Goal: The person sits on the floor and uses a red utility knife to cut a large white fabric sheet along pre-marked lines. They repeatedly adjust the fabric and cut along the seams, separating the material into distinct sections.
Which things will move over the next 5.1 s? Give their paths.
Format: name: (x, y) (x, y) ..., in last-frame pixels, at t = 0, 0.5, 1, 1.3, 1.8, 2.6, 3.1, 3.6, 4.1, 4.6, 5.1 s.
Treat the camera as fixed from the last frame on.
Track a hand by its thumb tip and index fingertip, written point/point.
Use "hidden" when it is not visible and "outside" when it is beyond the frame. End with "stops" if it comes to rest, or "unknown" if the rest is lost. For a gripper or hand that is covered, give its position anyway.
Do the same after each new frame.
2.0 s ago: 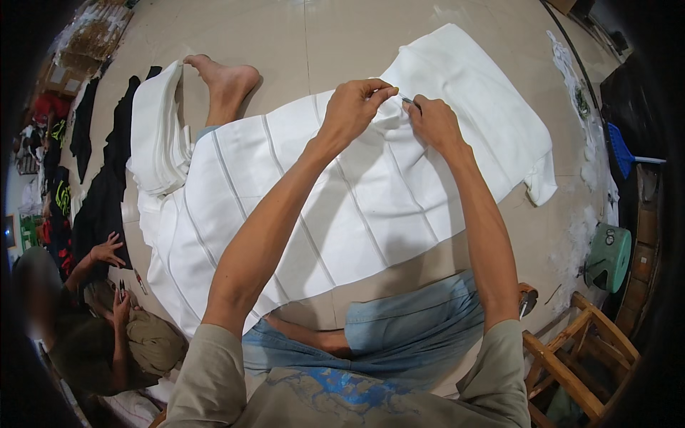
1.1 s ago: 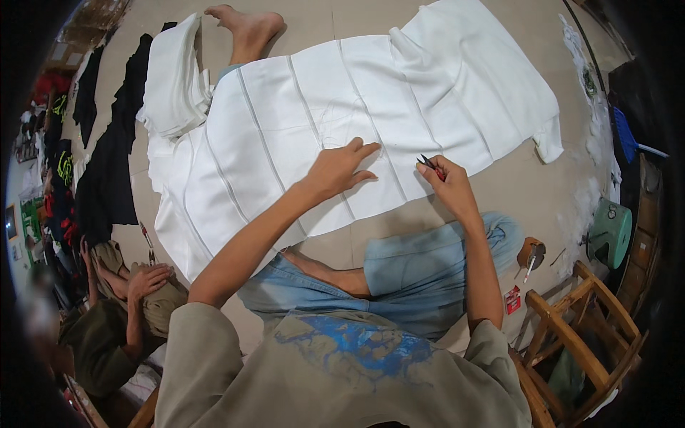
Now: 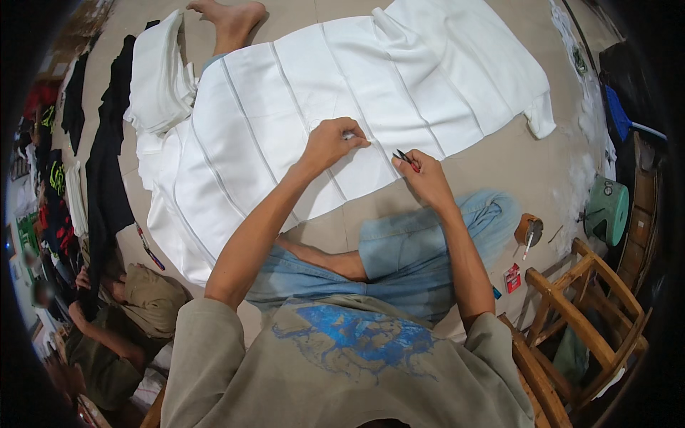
red-handled thread snips: (408, 160) (407, 159) (406, 160) (392, 152) (387, 151) (411, 144) (404, 130) (370, 112) (374, 106) (343, 64) (340, 65)
wad of loose white threads: (347, 136) hidden hidden hidden hidden hidden (265, 73) (313, 73) (292, 54) (296, 55) (291, 59)
left hand: (367, 141)/(362, 138) (364, 147)/(360, 133) (369, 135)/(364, 131) (377, 122)/(374, 127) (378, 115)/(373, 123) (347, 84)/(331, 72) (251, 53)/(264, 60) (336, 73)/(331, 76) (299, 32)/(300, 40) stops
right hand: (398, 161)/(404, 169) (398, 161)/(404, 170) (395, 162)/(404, 169) (387, 156)/(395, 156) (382, 153)/(392, 160) (400, 145)/(404, 155) (393, 130)/(397, 143) (359, 114)/(367, 126) (360, 106)/(371, 116) (338, 67)/(352, 74) (334, 67)/(347, 76)

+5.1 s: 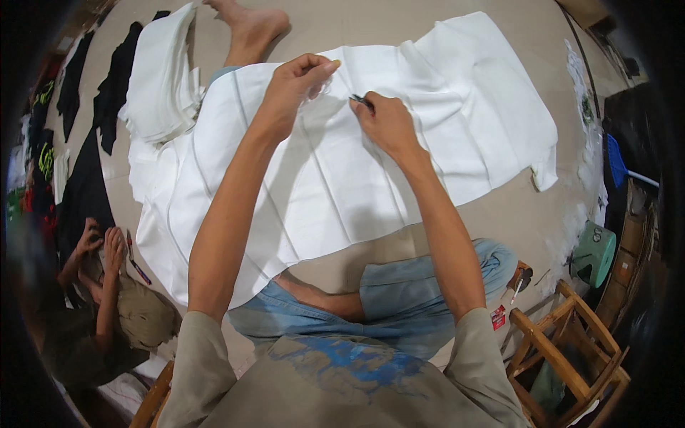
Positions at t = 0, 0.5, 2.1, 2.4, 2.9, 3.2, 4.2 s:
large white fabric sheet with gray lines: (351, 148) (351, 148) (334, 165) stops
red-handled thread snips: (363, 102) (398, 190) (466, 165) (424, 191) (387, 210) (384, 208) (366, 204)
wad of loose white threads: (316, 91) (226, 122) hidden hidden (334, 205) (333, 206) (328, 210)
left hand: (332, 65)/(333, 72) (219, 75)/(227, 78) (352, 205)/(342, 185) (352, 212)/(344, 196) (351, 205)/(345, 200) (357, 209)/(350, 199) (347, 205)/(345, 205)
right hand: (357, 103)/(368, 114) (388, 190)/(392, 187) (452, 157)/(454, 155) (410, 183)/(410, 182) (376, 209)/(383, 210) (373, 210)/(384, 211) (363, 210)/(375, 207)

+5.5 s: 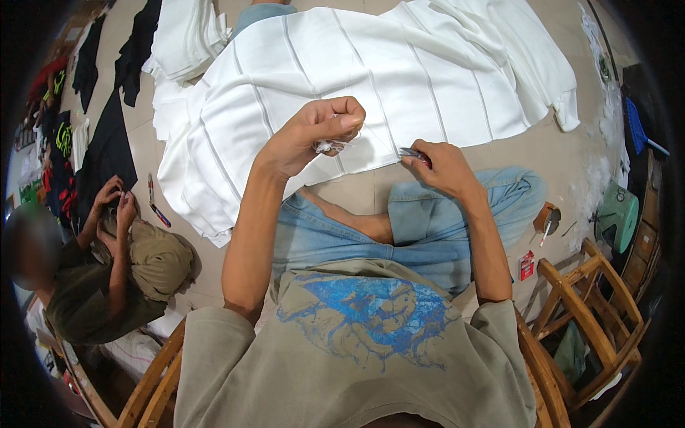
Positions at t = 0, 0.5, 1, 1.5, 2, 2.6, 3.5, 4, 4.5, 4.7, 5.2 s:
large white fabric sheet with gray lines: (361, 88) (361, 88) (361, 89) (354, 82) (354, 86) (350, 82) (284, 111) (284, 111) (284, 111) (284, 111) (401, 83)
red-handled thread snips: (415, 155) (410, 161) (412, 160) (418, 154) (419, 156) (418, 126) (377, 51) (357, 95) (490, 101) (518, 106) (559, 117)
wad of loose white threads: (331, 147) (327, 134) (325, 127) (284, 120) (285, 122) (259, 127) (198, 123) (311, 124) hidden hidden hidden
left hand: (356, 118)/(354, 130) (332, 92)/(344, 106) (320, 79)/(331, 96) (261, 77)/(275, 89) (267, 80)/(274, 86) (224, 87)/(240, 94) (158, 92)/(178, 91) (323, 104)/(319, 90) (339, 237)/(388, 201) (295, 219)/(314, 187) (283, 81)/(252, 51)
right hand: (407, 159)/(417, 157) (402, 166)/(414, 163) (402, 164)/(416, 166) (407, 157)/(420, 162) (408, 160)/(421, 162) (403, 128)/(414, 131) (357, 55)/(364, 49) (336, 103)/(330, 107) (625, 200)/(616, 197) (615, 240)/(609, 252) (550, 116)/(560, 111)

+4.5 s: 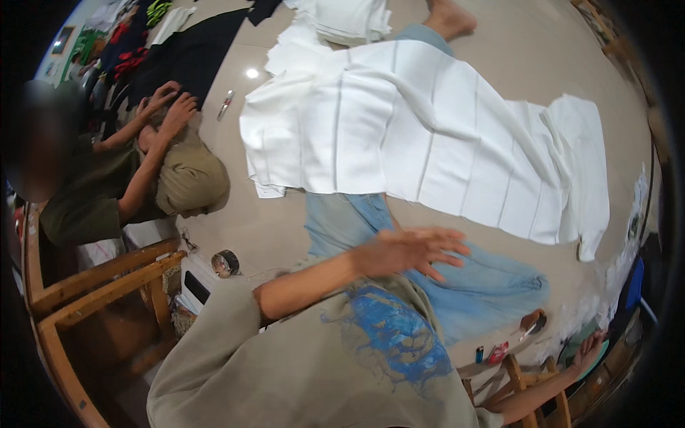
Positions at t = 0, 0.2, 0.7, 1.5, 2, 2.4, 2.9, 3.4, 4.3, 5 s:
large white fabric sheet with gray lines: (415, 134) (415, 134) (502, 163) (418, 65) (504, 121) (514, 125) (513, 140) (543, 138) (458, 150) (465, 139)
red-handled thread snips: (552, 209) (564, 222) (582, 245) (566, 216) (560, 218) (554, 211) (563, 228) (632, 214) (583, 250) (529, 145)
left hand: (431, 246)/(464, 240) (396, 215)/(413, 199) (412, 100)/(407, 61) (241, 42)/(236, 43) (399, 151)/(415, 123) (415, 105)/(415, 105) (431, 177)/(439, 179) (363, 73)/(388, 62) (370, 198)/(359, 182) (472, 86)/(468, 61)
right hand: (602, 329)/(595, 325) (577, 362)/(567, 371) (577, 242)/(585, 241) (567, 210)/(565, 208) (559, 208)/(557, 214) (552, 205)/(548, 211) (558, 213)/(562, 209) (628, 195)/(628, 185) (581, 238)/(582, 240) (525, 139)/(526, 137)

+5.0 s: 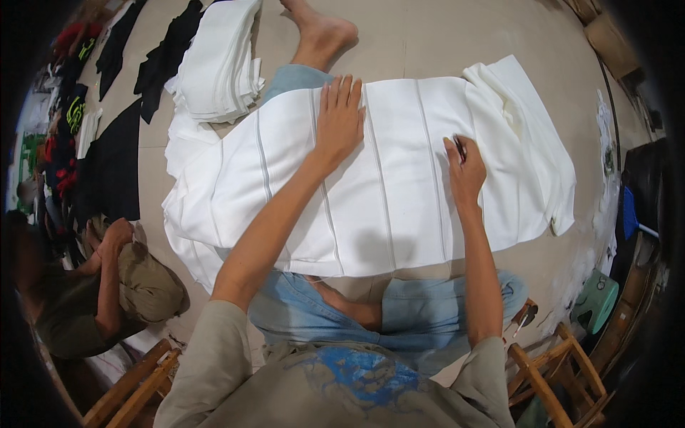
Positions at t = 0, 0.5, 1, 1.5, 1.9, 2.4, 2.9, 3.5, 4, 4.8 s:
large white fabric sheet with gray lines: (380, 177) (372, 173) (373, 175) (373, 174) (377, 176) (392, 146) (382, 146) (409, 150) (416, 153) (395, 154)
red-handled thread snips: (460, 149) (380, 97) (376, 97) (374, 98) (437, 163) (462, 154) (416, 216) (447, 250) (426, 256) (433, 252)
left hand: (371, 111)/(356, 83) (363, 89)/(358, 89) (362, 87)/(359, 88) (359, 89)/(360, 90) (379, 148)/(367, 113) (400, 117)/(395, 81) (344, 204)/(340, 170) (422, 226)/(421, 220) (417, 234)/(417, 230) (419, 243)/(419, 241)
right hand: (453, 145)/(455, 139) (385, 84)/(365, 100) (376, 84)/(364, 102) (372, 82)/(362, 98) (433, 151)/(425, 159) (449, 150)/(456, 151) (409, 217)/(415, 203) (457, 238)/(434, 245) (435, 238)/(415, 251) (440, 237)/(425, 250)

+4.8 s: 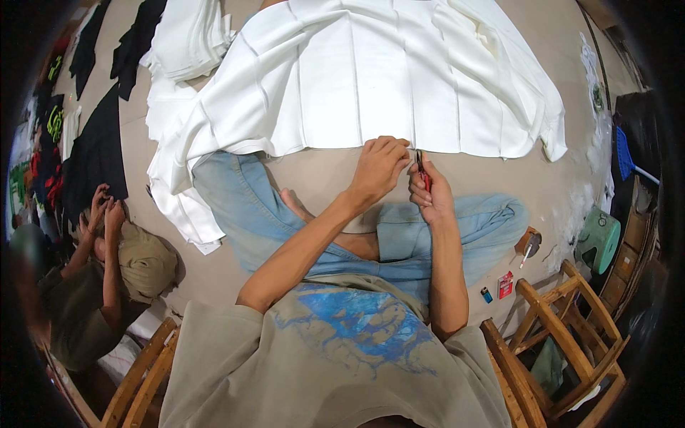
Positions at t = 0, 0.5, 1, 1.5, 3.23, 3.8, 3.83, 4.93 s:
large white fabric sheet with gray lines: (369, 75) (369, 76) (368, 77) (353, 77) (354, 79) (360, 79) (359, 78) (359, 84)
red-handled thread snips: (423, 171) (421, 173) (427, 175) (398, 149) (394, 147) (412, 165) (412, 164) (371, 188)
left hand: (406, 161)/(405, 159) (404, 163)/(404, 161) (407, 180)/(409, 169) (361, 162)/(357, 143) (353, 152)/(350, 145) (347, 139)/(353, 147) (348, 138)/(353, 146) (357, 150)/(364, 161)
right hand: (428, 155)/(414, 170) (425, 155)/(411, 171) (430, 158)/(418, 173) (391, 146)/(387, 154) (379, 145)/(387, 142) (399, 153)/(390, 163) (399, 156)/(389, 166) (382, 169)/(361, 187)

